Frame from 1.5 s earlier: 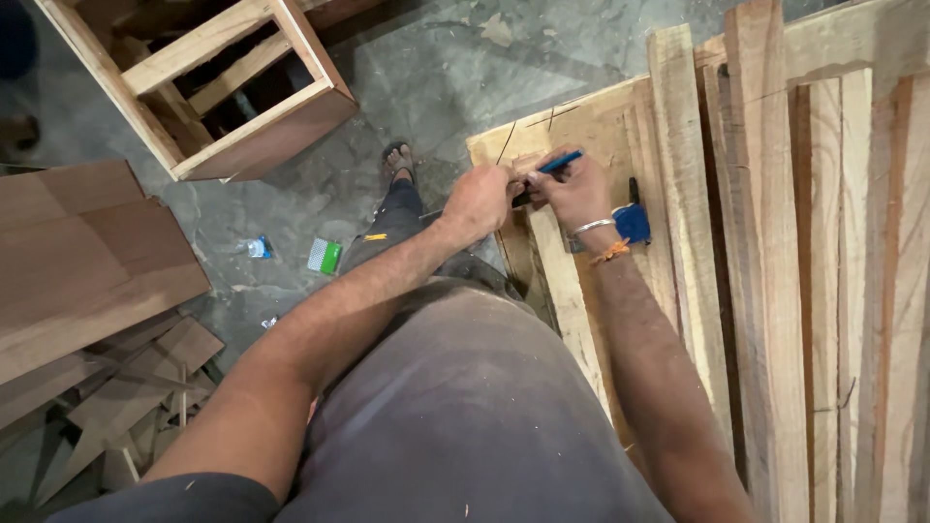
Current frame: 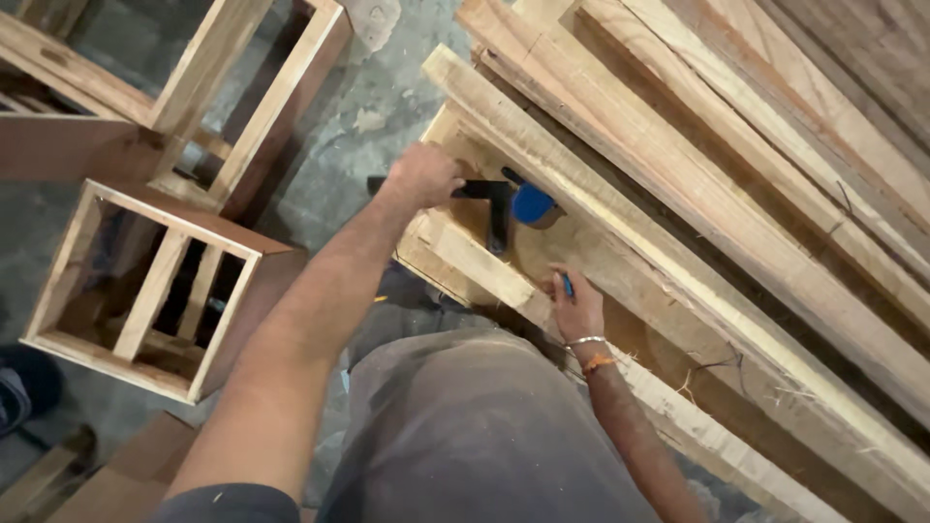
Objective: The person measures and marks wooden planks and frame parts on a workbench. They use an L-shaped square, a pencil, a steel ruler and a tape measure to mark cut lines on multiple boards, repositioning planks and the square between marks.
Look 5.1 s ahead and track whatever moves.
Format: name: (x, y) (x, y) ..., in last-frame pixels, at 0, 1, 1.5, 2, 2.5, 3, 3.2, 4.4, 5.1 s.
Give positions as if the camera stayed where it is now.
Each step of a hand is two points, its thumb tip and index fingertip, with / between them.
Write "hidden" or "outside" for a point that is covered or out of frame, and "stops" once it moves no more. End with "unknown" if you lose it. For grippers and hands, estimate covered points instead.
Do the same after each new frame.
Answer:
blue pencil: (568, 286) (583, 286) (673, 344) (824, 412) (773, 400) (824, 433) (843, 446) (833, 459) (639, 280)
blue tape measure: (533, 205) (544, 232) (646, 323) (646, 302) (696, 309) (714, 293) (730, 318) (708, 281) (553, 158)
left hand: (463, 186)/(449, 180) (541, 249)/(546, 218) (643, 332)/(649, 313) (642, 305)/(636, 296) (694, 313)/(680, 300) (708, 298)/(697, 285) (733, 326)/(721, 312) (705, 284)/(698, 276) (565, 167)/(559, 163)
right hand: (555, 276)/(552, 265) (581, 266)/(585, 259) (663, 321)/(655, 313) (813, 383)/(827, 385) (784, 371)/(773, 360) (901, 452)/(885, 444) (862, 429)/(846, 426) (856, 443)/(837, 425) (621, 259)/(612, 251)

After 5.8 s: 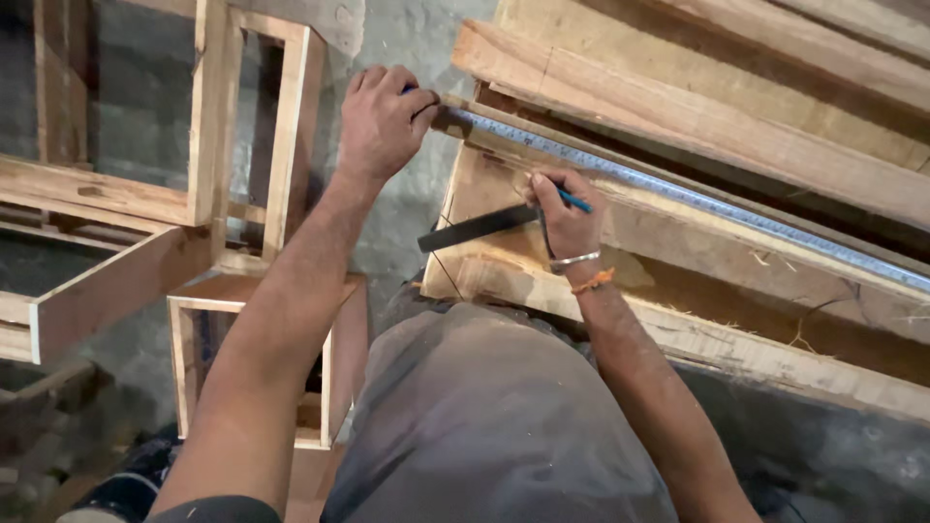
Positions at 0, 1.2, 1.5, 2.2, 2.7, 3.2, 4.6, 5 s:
blue pencil: (571, 198) (528, 160) (528, 156) (528, 155) (520, 206) (587, 264) (618, 274) (551, 199)
black L-shaped try square: (501, 221) (501, 221) (501, 221) (501, 221) (501, 221) (501, 221) (503, 188) (416, 156)
blue tape measure: (411, 94) (411, 93) (408, 90) (406, 91) (418, 124) (540, 226) (663, 284) (656, 284)
left hand: (435, 107)/(432, 102) (435, 112)/(433, 104) (434, 111)/(430, 104) (431, 113)/(429, 104) (434, 127)/(430, 118) (550, 235)/(544, 229) (554, 194)/(539, 181) (408, 184)/(387, 163)
right hand: (540, 180)/(536, 178) (508, 143)/(509, 142) (507, 143)/(508, 141) (506, 143)/(508, 141) (504, 193)/(492, 190) (594, 241)/(570, 230) (630, 256)/(613, 251) (543, 190)/(543, 177)

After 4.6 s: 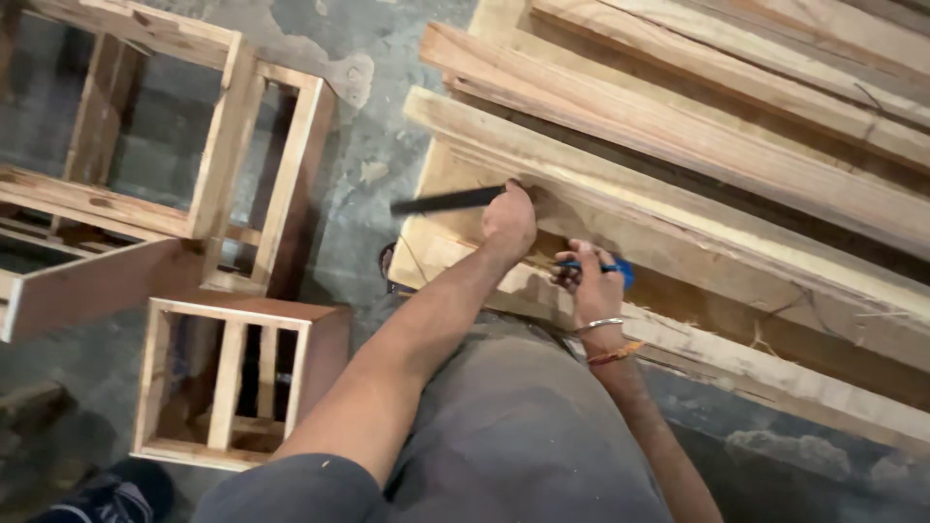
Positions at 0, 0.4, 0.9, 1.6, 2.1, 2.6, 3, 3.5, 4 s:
blue pencil: (578, 266) (513, 190) (484, 128) (532, 155) (520, 158) (522, 177) (509, 210) (520, 194) (524, 189)
black L-shaped try square: (477, 196) (383, 144) (332, 131) (368, 171) (378, 174) (365, 159) (349, 165) (350, 139) (352, 138)
blue tape measure: (619, 273) (598, 264) stops
long pale wooden plank: (712, 218) (712, 218) (659, 205) (668, 206) (679, 214) (674, 221) (650, 242) (641, 221) (639, 215)
left hand: (521, 198)/(508, 188) (385, 170)/(368, 154) (333, 166)/(320, 145) (378, 199)/(373, 181) (379, 199)/(374, 182) (356, 187)/(354, 175) (331, 187)/(334, 171) (339, 157)/(338, 144) (340, 155)/(343, 144)
right hand: (587, 247)/(573, 245) (506, 181)/(507, 172) (478, 160)/(502, 134) (518, 142)/(534, 121) (509, 181)/(547, 135) (523, 181)/(534, 155) (521, 196)/(519, 182) (519, 188)/(527, 168) (508, 199)/(531, 162)

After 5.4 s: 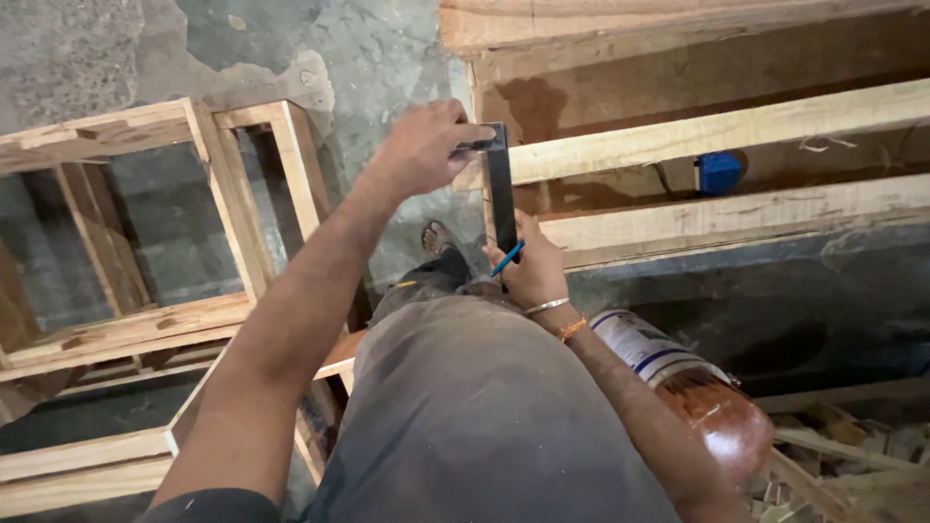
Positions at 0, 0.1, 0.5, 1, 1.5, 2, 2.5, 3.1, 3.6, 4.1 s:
blue pencil: (507, 257) (505, 261) (547, 253) (551, 241) (532, 217) (524, 189) (522, 180) (532, 165) (613, 198) (623, 219)
black L-shaped try square: (497, 167) (494, 171) (502, 173) (499, 175) (498, 173) (495, 168) (494, 164) (494, 158) (506, 121) (510, 79)
left hand: (472, 157)/(488, 137) (468, 164)/(480, 147) (474, 168)/(490, 147) (478, 170)/(489, 148) (472, 165)/(485, 147) (472, 164)/(484, 141) (472, 158)/(483, 138) (472, 153)/(484, 134) (473, 123)/(468, 100) (488, 77)/(478, 61)
right hand: (486, 250)/(508, 209) (485, 254)/(506, 214) (528, 229)/(540, 212) (541, 218)/(532, 202) (523, 208)/(526, 191) (518, 182)/(519, 165) (513, 171)/(514, 158) (523, 159)/(521, 146) (595, 185)/(593, 170) (606, 198)/(605, 183)

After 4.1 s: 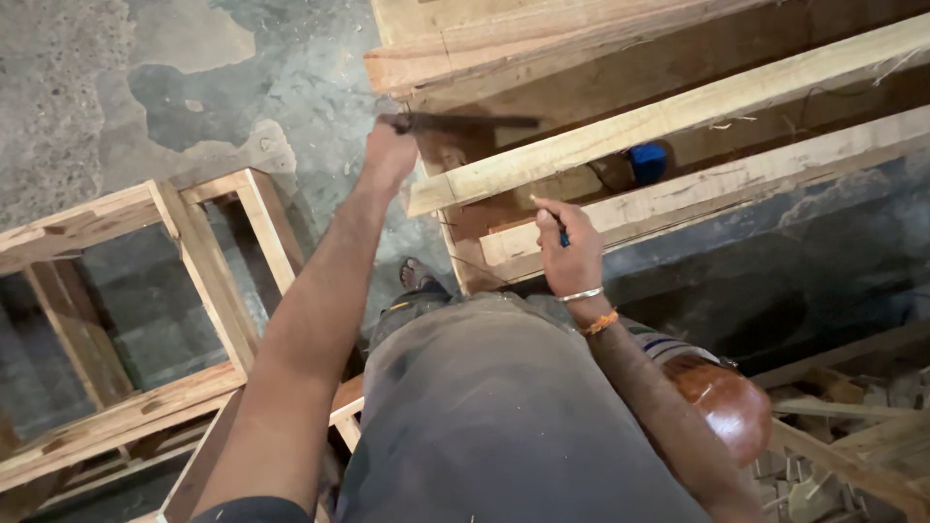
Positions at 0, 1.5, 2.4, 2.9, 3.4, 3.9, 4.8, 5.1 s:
blue pencil: (559, 230) hidden (787, 187) (679, 135) hidden hidden (697, 137) (739, 149)
black L-shaped try square: (443, 122) (465, 99) stops
blue tape measure: (648, 161) (648, 161) (648, 161) (648, 161) (625, 160) (608, 167) (666, 147) (703, 176)
long pale wooden plank: (719, 186) (928, 121) (895, 124) (795, 150) (806, 145) (703, 168) stops
left hand: (420, 124)/(410, 111) (541, 247)/(537, 205) (567, 254)/(558, 210) (556, 247)/(555, 212) (587, 222)/(580, 200) (626, 206)/(620, 193) (647, 232)/(644, 221) (691, 231)/(690, 216)
right hand: (540, 213)/(537, 200) (766, 163)/(755, 165) (771, 169)/(782, 169) (638, 159)/(658, 145) (618, 172)/(639, 167) (601, 176)/(623, 160) (642, 156)/(661, 152) (698, 173)/(683, 182)

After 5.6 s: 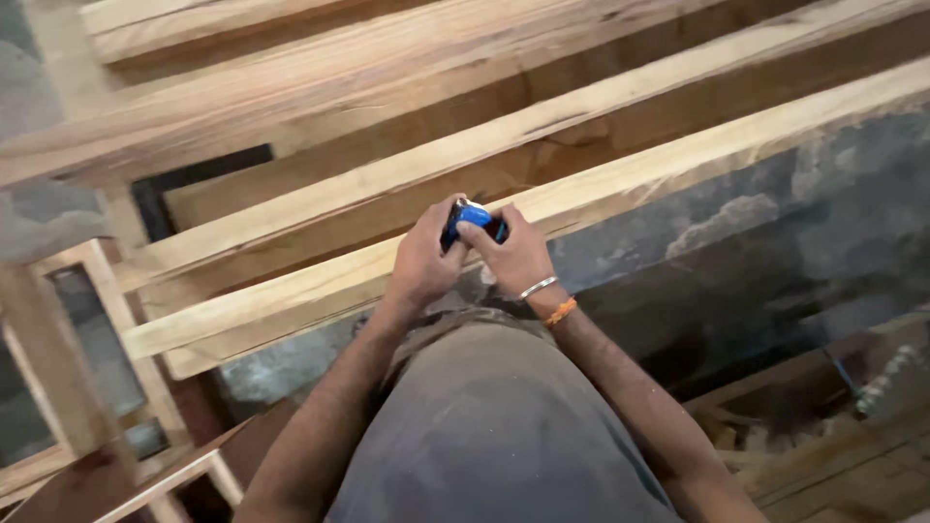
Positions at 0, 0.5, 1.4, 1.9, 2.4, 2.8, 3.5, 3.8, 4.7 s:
blue pencil: (500, 230) (580, 165) (625, 131) (638, 135) (651, 138) (793, 63) outside outside (822, 41)
blue tape measure: (468, 221) (545, 198) (599, 150) (629, 153) (623, 161) (626, 114) (741, 57) (756, 43) (729, 47)
left hand: (470, 238)/(457, 194) (545, 197)/(539, 168) (623, 168)/(597, 140) (659, 162)/(631, 133) (647, 168)/(627, 158) (645, 117)/(625, 100) (763, 49)/(748, 53) (776, 36)/(762, 41) (738, 48)/(723, 50)
right hand: (464, 226)/(489, 223) (550, 178)/(552, 167) (600, 133)/(600, 132) (634, 136)/(625, 143) (643, 156)/(642, 158) (766, 65)/(776, 60) outside outside (830, 24)/(797, 25)

